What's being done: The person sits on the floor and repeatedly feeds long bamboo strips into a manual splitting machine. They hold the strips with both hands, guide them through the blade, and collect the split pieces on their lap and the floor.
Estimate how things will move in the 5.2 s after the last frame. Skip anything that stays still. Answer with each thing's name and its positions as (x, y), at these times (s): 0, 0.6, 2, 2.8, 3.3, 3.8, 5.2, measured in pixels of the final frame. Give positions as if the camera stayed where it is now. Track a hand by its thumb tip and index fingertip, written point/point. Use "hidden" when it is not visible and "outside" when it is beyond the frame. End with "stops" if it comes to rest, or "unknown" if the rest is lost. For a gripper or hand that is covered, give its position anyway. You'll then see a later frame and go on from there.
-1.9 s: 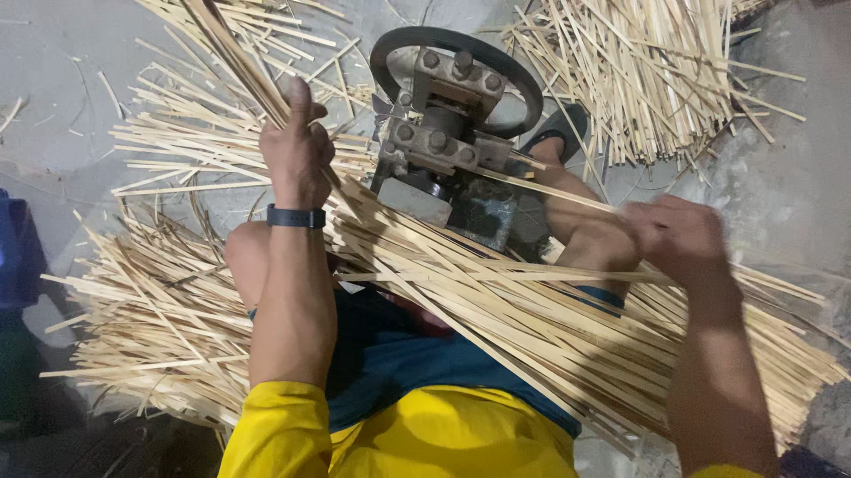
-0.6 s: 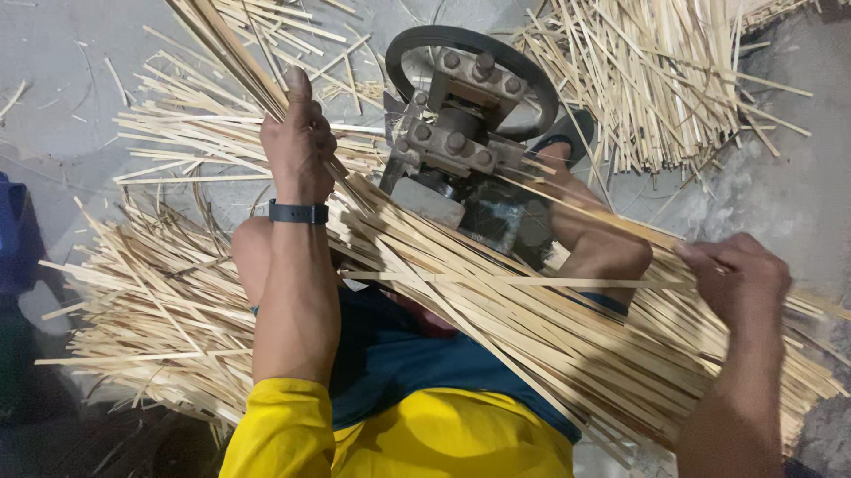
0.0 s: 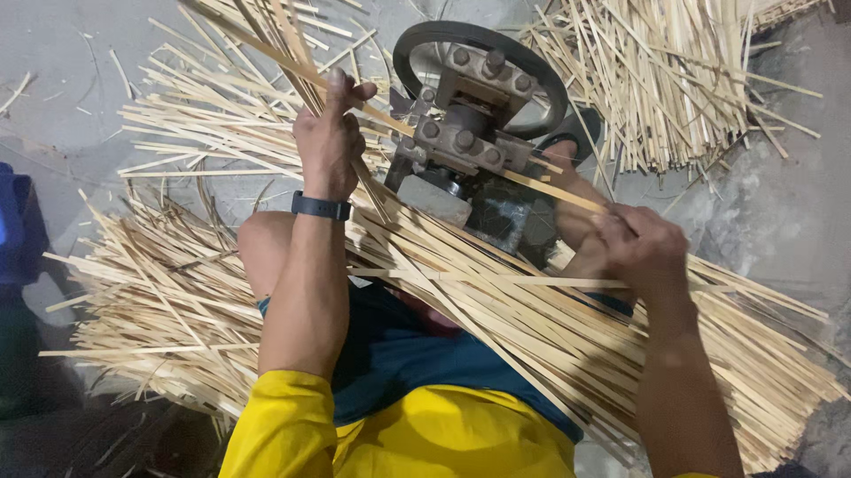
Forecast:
bunch of split bamboo strips: (306, 86) (239, 86) (234, 82) (228, 140) (270, 131) hidden hidden
long bamboo strip: hidden hidden (655, 273) (663, 308) (652, 302) (641, 296) (298, 91)
left hand: (335, 72)/(352, 91) (249, 73)/(292, 93) (250, 68)/(286, 83) (272, 134)/(269, 144) (337, 135)/(340, 141) (76, 116)/(77, 112) (350, 93)/(353, 97)
right hand: (601, 217)/(608, 209) (679, 261)/(679, 256) (649, 273)/(661, 266) (649, 306)/(657, 311) (645, 280)/(651, 293) (629, 278)/(636, 284) (542, 274)/(547, 262)

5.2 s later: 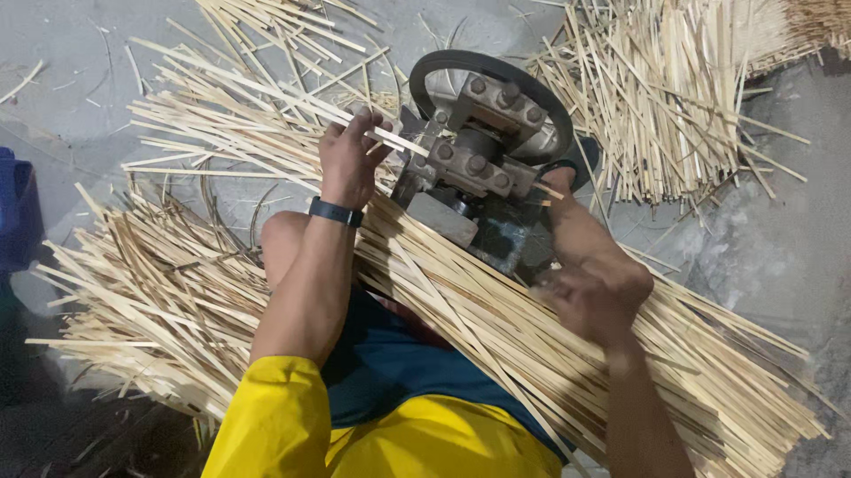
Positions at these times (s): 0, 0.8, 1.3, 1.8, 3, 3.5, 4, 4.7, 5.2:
long bamboo strip: hidden (664, 281) (552, 223) hidden hidden hidden hidden hidden hidden
long bamboo strip: hidden hidden hidden hidden hidden hidden hidden (647, 270) (411, 146)
left hand: (363, 107)/(365, 110) (176, 45)/(212, 41) (167, 54)/(191, 53) (233, 82)/(251, 78) (292, 102)/(289, 111) (342, 143)/(346, 161) (241, 116)/(232, 130) (256, 282)/(188, 268) (377, 99)/(374, 100)
right hand: (537, 294)/(543, 283) (692, 294)/(701, 299) (613, 253)/(622, 257) (592, 256)/(594, 256) (582, 328)/(595, 318) (585, 303)/(595, 301) (601, 304)/(606, 303) (683, 285)/(694, 289) (606, 243)/(611, 242)

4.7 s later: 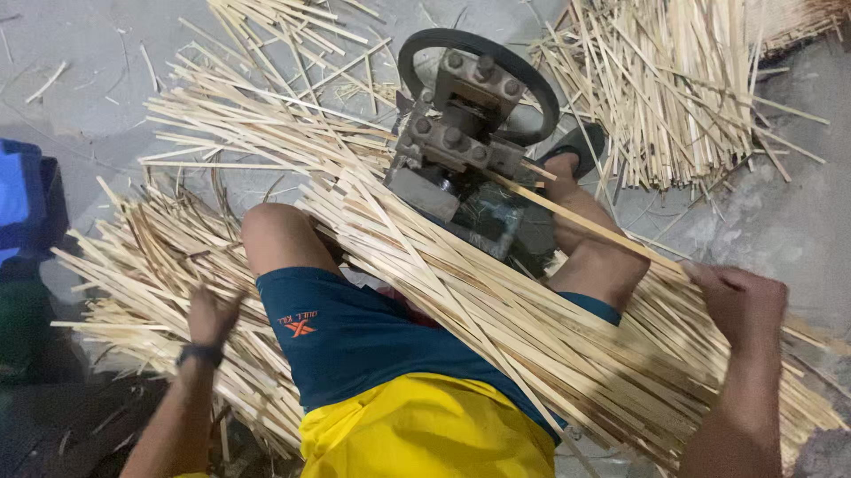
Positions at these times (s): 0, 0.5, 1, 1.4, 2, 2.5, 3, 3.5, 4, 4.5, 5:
small bunch of split bamboo strips: hidden hidden hidden (281, 72) (308, 76) (311, 77) (312, 77) (314, 80) (313, 81) (340, 93) (440, 96)
long bamboo strip: (652, 255) (406, 132) (303, 71) hidden hidden hidden hidden hidden hidden hidden hidden
long bamboo strip: hidden hidden (565, 274) (618, 236) (509, 171) hidden hidden hidden hidden hidden hidden
long bamboo strip: hidden hidden hidden hidden hidden (623, 272) (564, 212) hidden hidden hidden hidden
long bamboo strip: hidden hidden hidden hidden hidden hidden hidden (589, 296) (608, 267) (643, 270) hidden
left hand: (262, 268)/(196, 253) (371, 85)/(369, 87) (326, 63)/(348, 65) (291, 65)/(317, 57) (299, 70)/(341, 74) (302, 71)/(342, 75) (310, 71)/(345, 79) (314, 71)/(346, 80) (316, 71)/(348, 81) (351, 100)/(385, 105) (422, 150)/(439, 160)
right hand: (688, 270)/(700, 274) (604, 225)/(609, 225) (542, 267)/(555, 266) (649, 253)/(654, 255) (519, 256)/(527, 243) (634, 267)/(635, 271) (589, 231)/(592, 222) (523, 271)/(525, 268) (580, 267)/(583, 265) (634, 263)/(647, 267) (612, 232)/(630, 212)

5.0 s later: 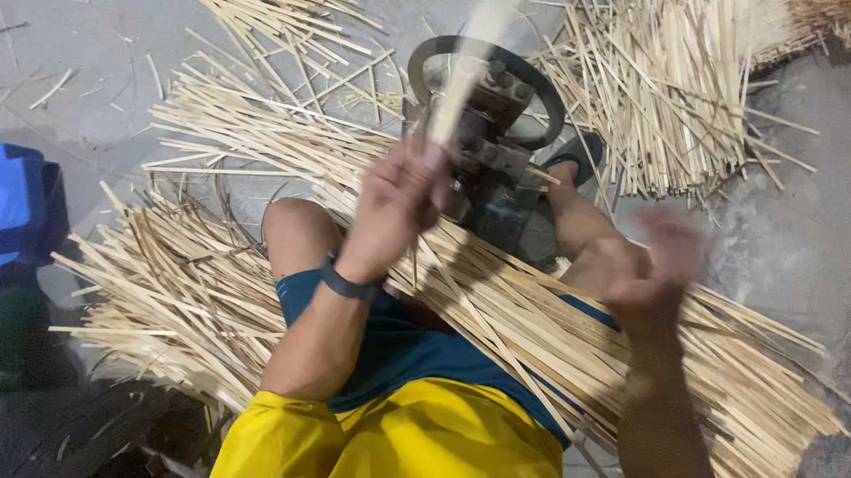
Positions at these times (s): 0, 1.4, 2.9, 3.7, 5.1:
small bunch of split bamboo strips: (452, 100) (339, 95) (343, 95) (306, 88) (315, 103)
long bamboo strip: hidden (534, 199) (319, 66) hidden hidden
left hand: (434, 151)/(450, 161) (369, 86)/(374, 96) (355, 85)/(374, 89) (313, 73)/(336, 83) (333, 80)/(348, 93)
right hand: (616, 235)/(633, 215) (578, 222)/(584, 218) (530, 285)/(534, 278) (672, 280)/(676, 278) (548, 271)/(550, 270)

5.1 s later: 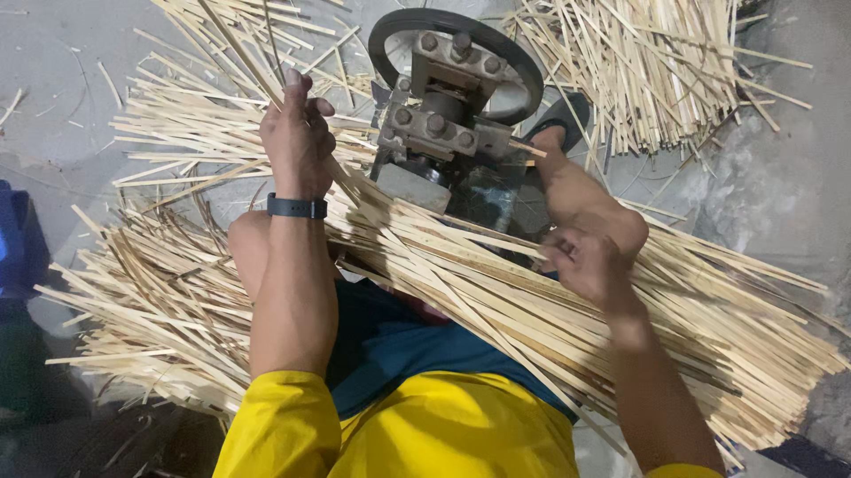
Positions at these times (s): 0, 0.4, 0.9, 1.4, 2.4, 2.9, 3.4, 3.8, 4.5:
long bamboo strip: (598, 263) (631, 212) (531, 178) hidden hidden hidden hidden hidden hidden
long bamboo strip: hidden hidden hidden hidden (580, 271) (635, 239) (621, 206) (553, 178) hidden
left hand: (292, 72)/(310, 83) (296, 71)/(314, 83) (307, 73)/(319, 89) stops
right hand: (543, 247)/(545, 245) (639, 207)/(639, 209) (565, 197)/(575, 187) (609, 233)/(608, 228) (518, 265)/(528, 250) (632, 231)/(624, 238) (617, 207)/(628, 204) (600, 199)/(613, 192) (552, 250)/(561, 250)

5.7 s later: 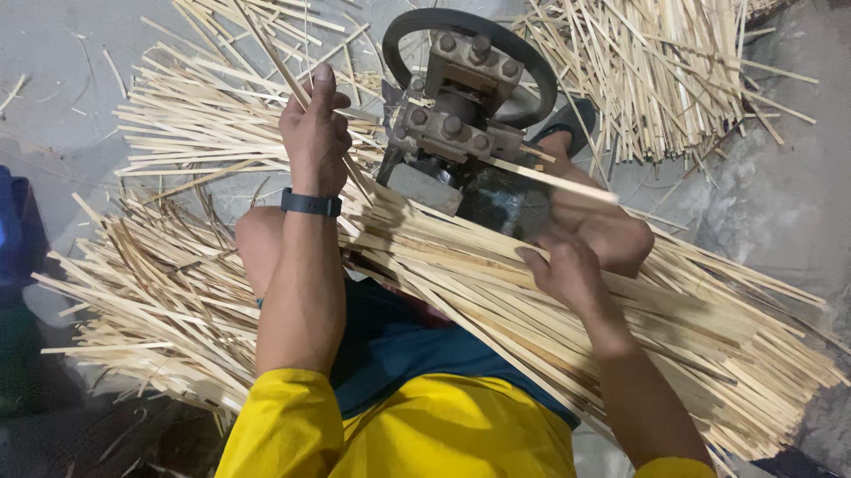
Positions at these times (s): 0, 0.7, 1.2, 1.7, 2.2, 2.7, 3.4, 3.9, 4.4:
small bunch of split bamboo strips: (299, 96) (298, 93) (296, 95) (298, 97) (299, 94) (309, 113) (255, 93) (293, 87) (300, 85)
long bamboo strip: hidden (659, 245) (588, 278) (574, 290) (574, 290) (574, 290) (574, 290) (574, 290) hidden
long bamboo strip: hidden hidden hidden (621, 263) (657, 223) (544, 188) hidden hidden hidden
long bamboo strip: hidden hidden hidden hidden hidden hidden (660, 234) (554, 186) hidden
left hand: (322, 70)/(331, 87) (321, 68)/(329, 86) (320, 71)/(328, 89) (318, 70)/(328, 87) (323, 70)/(330, 89) (345, 92)/(355, 100) (268, 75)/(289, 69) (305, 70)/(329, 73) (315, 73)/(342, 76)
right hand: (520, 250)/(530, 244) (666, 242)/(669, 245) (565, 272)/(582, 265) (595, 260)/(598, 257) (595, 193)/(596, 207) (581, 213)/(588, 206) (683, 238)/(693, 243) (588, 210)/(594, 191) (526, 287)/(532, 276)

